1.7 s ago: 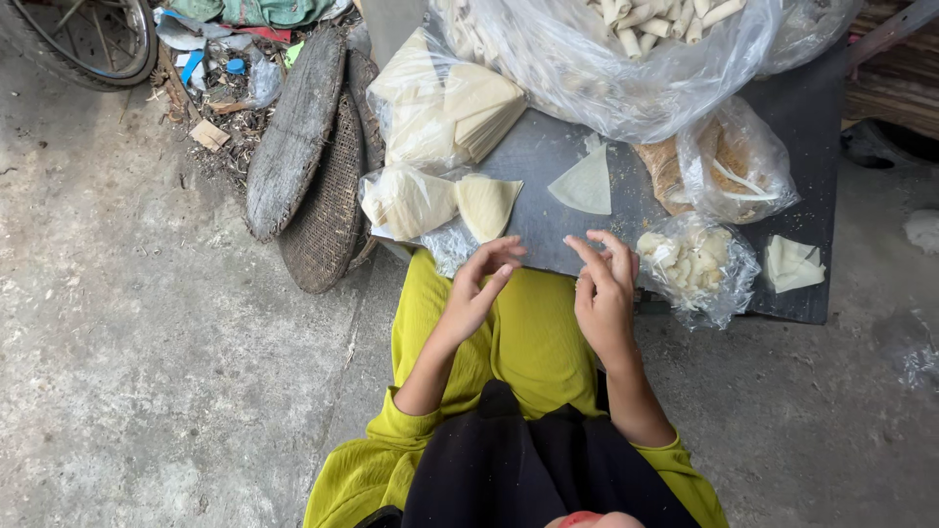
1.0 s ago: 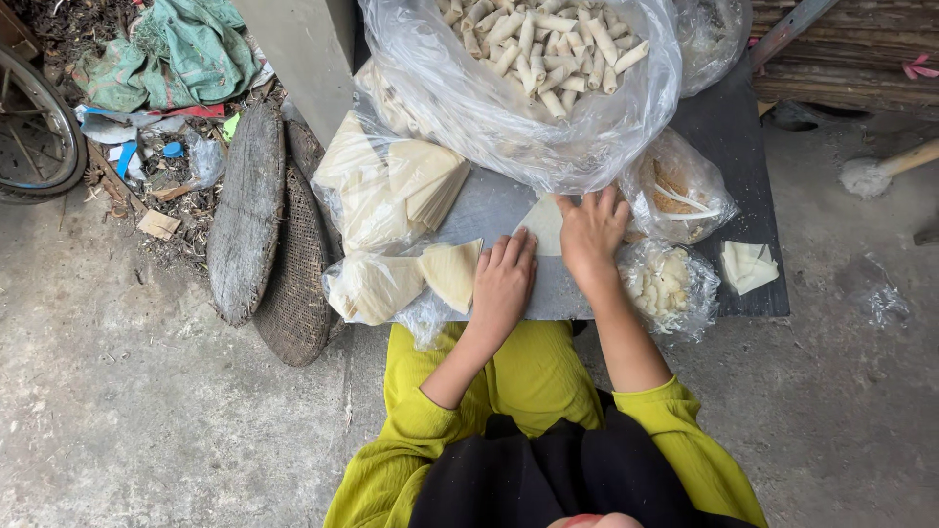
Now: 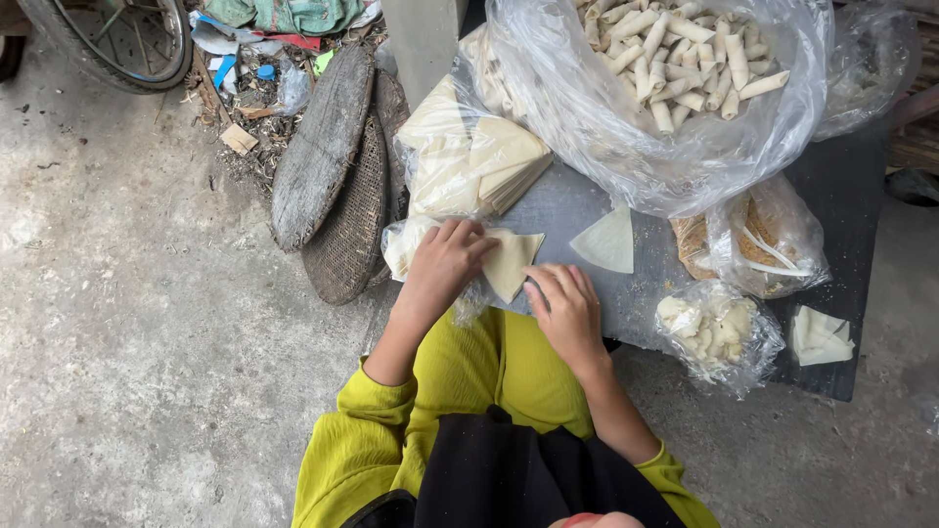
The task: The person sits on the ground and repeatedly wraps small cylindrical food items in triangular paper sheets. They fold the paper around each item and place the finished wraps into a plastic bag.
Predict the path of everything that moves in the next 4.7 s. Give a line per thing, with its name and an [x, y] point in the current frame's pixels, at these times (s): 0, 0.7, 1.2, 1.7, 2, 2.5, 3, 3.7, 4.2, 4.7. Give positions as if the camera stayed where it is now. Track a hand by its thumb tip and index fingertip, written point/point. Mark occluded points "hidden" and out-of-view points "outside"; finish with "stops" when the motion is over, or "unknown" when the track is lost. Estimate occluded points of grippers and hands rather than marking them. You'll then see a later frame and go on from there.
triangular pastry wrapper: hidden [548, 257] [537, 269] [540, 285] [537, 302] [497, 310] [512, 318] [534, 322] [533, 352] [539, 347]
triangular pastry wrapper: hidden hidden hidden hidden hidden [657, 251] [606, 261] stops
triangular pastry wrapper: hidden hidden hidden hidden hidden hidden hidden hidden [619, 253] [589, 289]
left hand: [477, 262]/[494, 239] [527, 279]/[519, 254] [539, 292]/[529, 280] [539, 300]/[529, 289] [528, 298]/[520, 293] [494, 301]/[491, 295] [506, 310]/[505, 309] [537, 333]/[534, 331] stops
right hand: [527, 285]/[529, 268] [552, 271]/[549, 260] [546, 305]/[546, 282] [541, 306]/[546, 289] [550, 313]/[549, 292] [658, 252]/[664, 243] [608, 293]/[604, 281] [544, 344]/[547, 327] [615, 276]/[619, 268] [581, 322]/[585, 306]

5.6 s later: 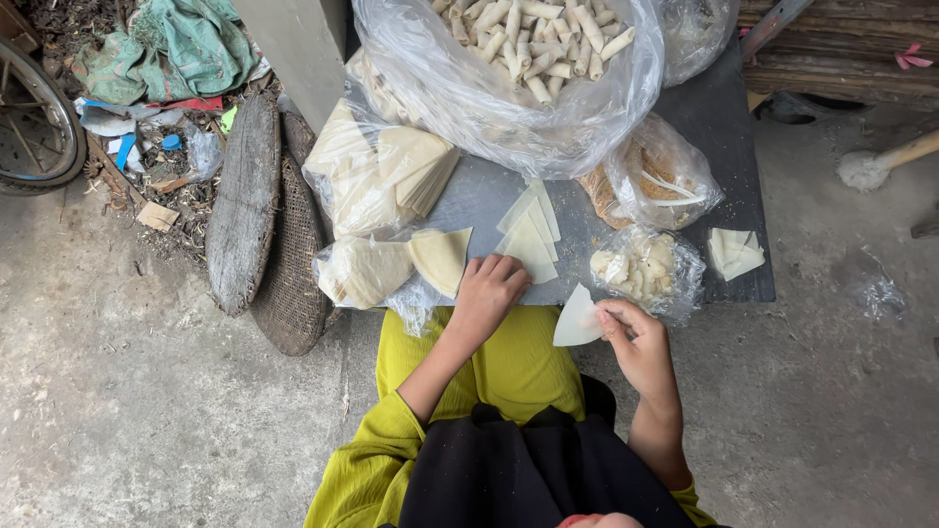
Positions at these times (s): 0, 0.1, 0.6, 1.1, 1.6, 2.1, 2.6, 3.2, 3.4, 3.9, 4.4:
triangular pastry wrapper: [577, 320] [579, 315] [583, 304] [587, 296] [529, 269] [523, 275] [528, 285] stops
left hand: [526, 288]/[525, 279] [522, 288]/[523, 276] [523, 287]/[522, 278] [522, 289]/[522, 282] [509, 303]/[509, 281] [503, 307]/[504, 299] [515, 312]/[506, 297] [615, 323]/[627, 292] [617, 333]/[625, 295] [595, 338]/[602, 302] [529, 288]/[508, 247]
right hand: [601, 317]/[596, 308] [602, 314]/[597, 304] [600, 310]/[597, 298] [603, 297]/[600, 287] [536, 292]/[533, 281] [536, 307]/[529, 296] [589, 310]/[582, 298] [658, 314]/[641, 286] [658, 311]/[643, 289] [673, 318]/[650, 300] [554, 284]/[532, 248]

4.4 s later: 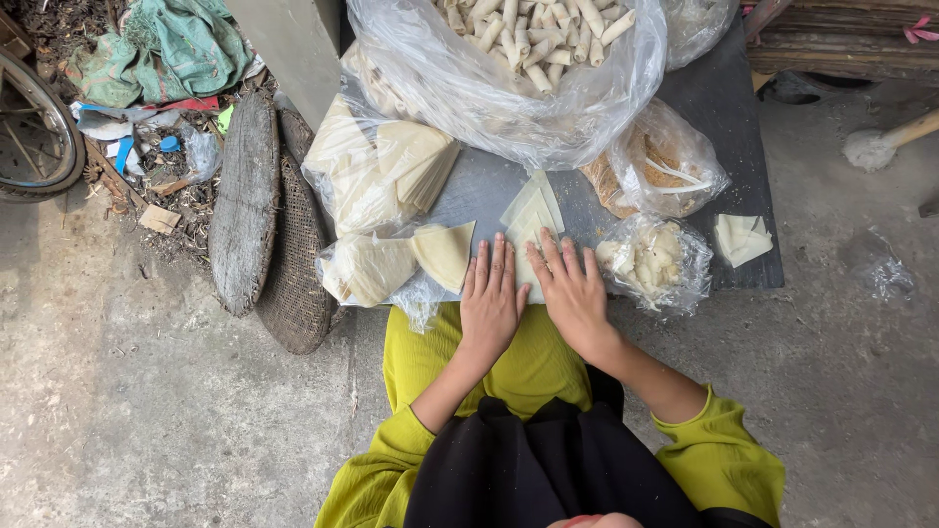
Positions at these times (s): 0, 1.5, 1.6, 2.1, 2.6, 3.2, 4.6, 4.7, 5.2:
left hand: [529, 281]/[505, 241] [530, 283]/[502, 245] [528, 283]/[501, 245] [531, 282]/[503, 243] [534, 288]/[513, 248] [510, 257]/[504, 220] [517, 254]/[507, 222] [519, 254]/[507, 223] [516, 278]/[512, 253]
right hand: [554, 276]/[530, 240] [557, 271]/[518, 240] [555, 266]/[523, 231] [556, 275]/[523, 239] [568, 219]/[539, 172] [547, 240]/[533, 199] [581, 230]/[539, 198] [585, 212]/[544, 179] [676, 176]/[665, 162]

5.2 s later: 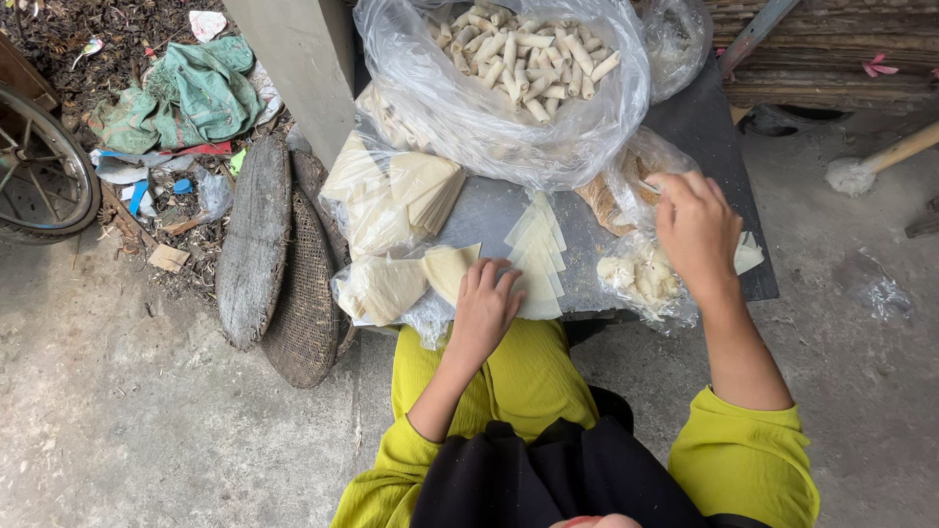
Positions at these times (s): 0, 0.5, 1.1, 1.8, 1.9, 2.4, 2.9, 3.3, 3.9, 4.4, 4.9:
white plastic spoon: [650, 186] [668, 194] [663, 180] [676, 182] [673, 189] [571, 276] [550, 300] [552, 298] [555, 297] [696, 204] [662, 193]
left hand: [519, 295]/[514, 271] [514, 326]/[518, 307] [514, 318]/[514, 309] [513, 317]/[514, 308] [515, 317]/[514, 308] [516, 318]/[515, 307] [516, 316]/[513, 309] [516, 317]/[512, 309] [518, 319]/[516, 313] [521, 323]/[523, 295] [520, 325]/[529, 303]
right hand: [664, 195]/[652, 182] [667, 207]/[681, 192] [674, 184]/[683, 187] [697, 190]/[695, 194] [701, 201]/[694, 205] [598, 283]/[597, 283] [574, 313]/[574, 303] [579, 311]/[579, 300] [580, 311]/[582, 303] [727, 230]/[720, 231] [592, 317]/[591, 316]

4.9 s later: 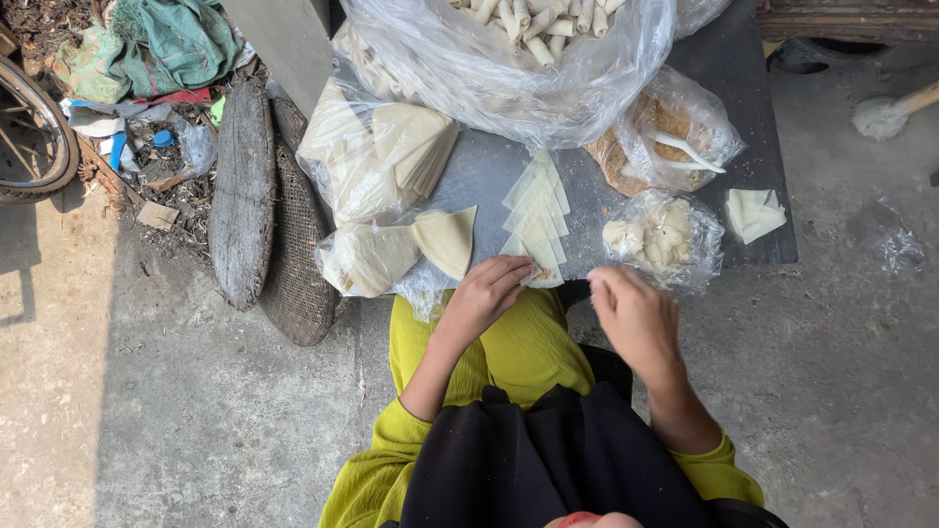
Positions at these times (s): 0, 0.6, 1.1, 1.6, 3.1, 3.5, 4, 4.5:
triangular pastry wrapper: [540, 268] [535, 275] [533, 263] [532, 257] [532, 248] [533, 243] [534, 236] [533, 225]
left hand: [520, 291]/[529, 268] [519, 291]/[527, 270] [523, 274]/[522, 263] [525, 259]/[524, 251] [528, 246]/[527, 241] [527, 248]/[523, 241] [520, 241]/[525, 235] [521, 234]/[527, 225]
right hand: [596, 282]/[595, 280] [542, 302]/[545, 271] [527, 281]/[538, 257] [539, 262]/[542, 254] [538, 253]/[544, 244] [539, 249]/[542, 236] [539, 242]/[541, 233] [539, 239]/[542, 224]

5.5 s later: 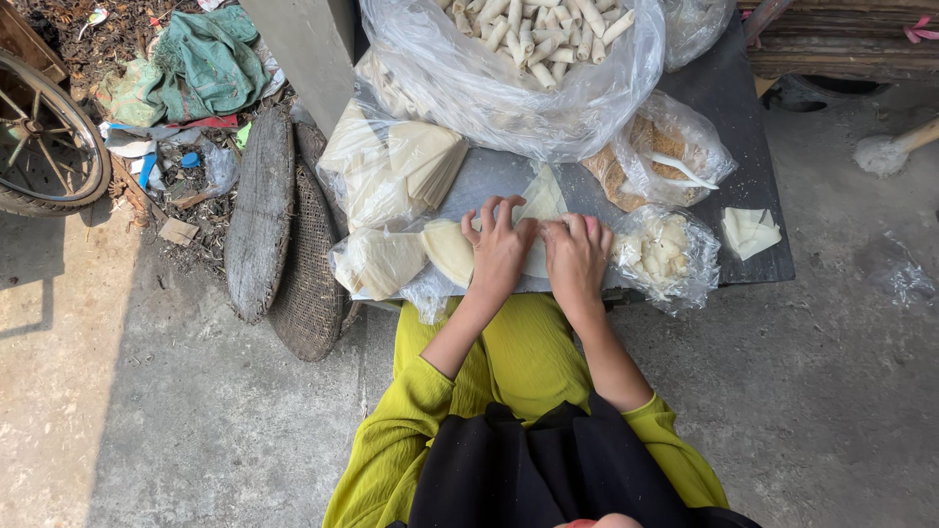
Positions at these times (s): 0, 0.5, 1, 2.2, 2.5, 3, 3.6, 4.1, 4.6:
triangular pastry wrapper: [541, 224] [537, 220] [583, 34] hidden hidden hidden hidden hidden hidden
white plastic spoon: [675, 164] [675, 164] [675, 164] [675, 164] [675, 164] [675, 164] [679, 144] [706, 137] [692, 139]
left hand: [526, 236]/[530, 229] [523, 240]/[523, 229] [520, 265]/[518, 254] [522, 267]/[532, 253] [523, 267]/[531, 254] stops
right hand: [544, 234]/[547, 226] [544, 223]/[548, 212] [588, 59]/[603, 43] [700, 176]/[697, 168] [718, 143]/[717, 139] [700, 157]/[706, 136] [691, 180]/[686, 173] [723, 153]/[719, 138] [708, 157]/[704, 145]

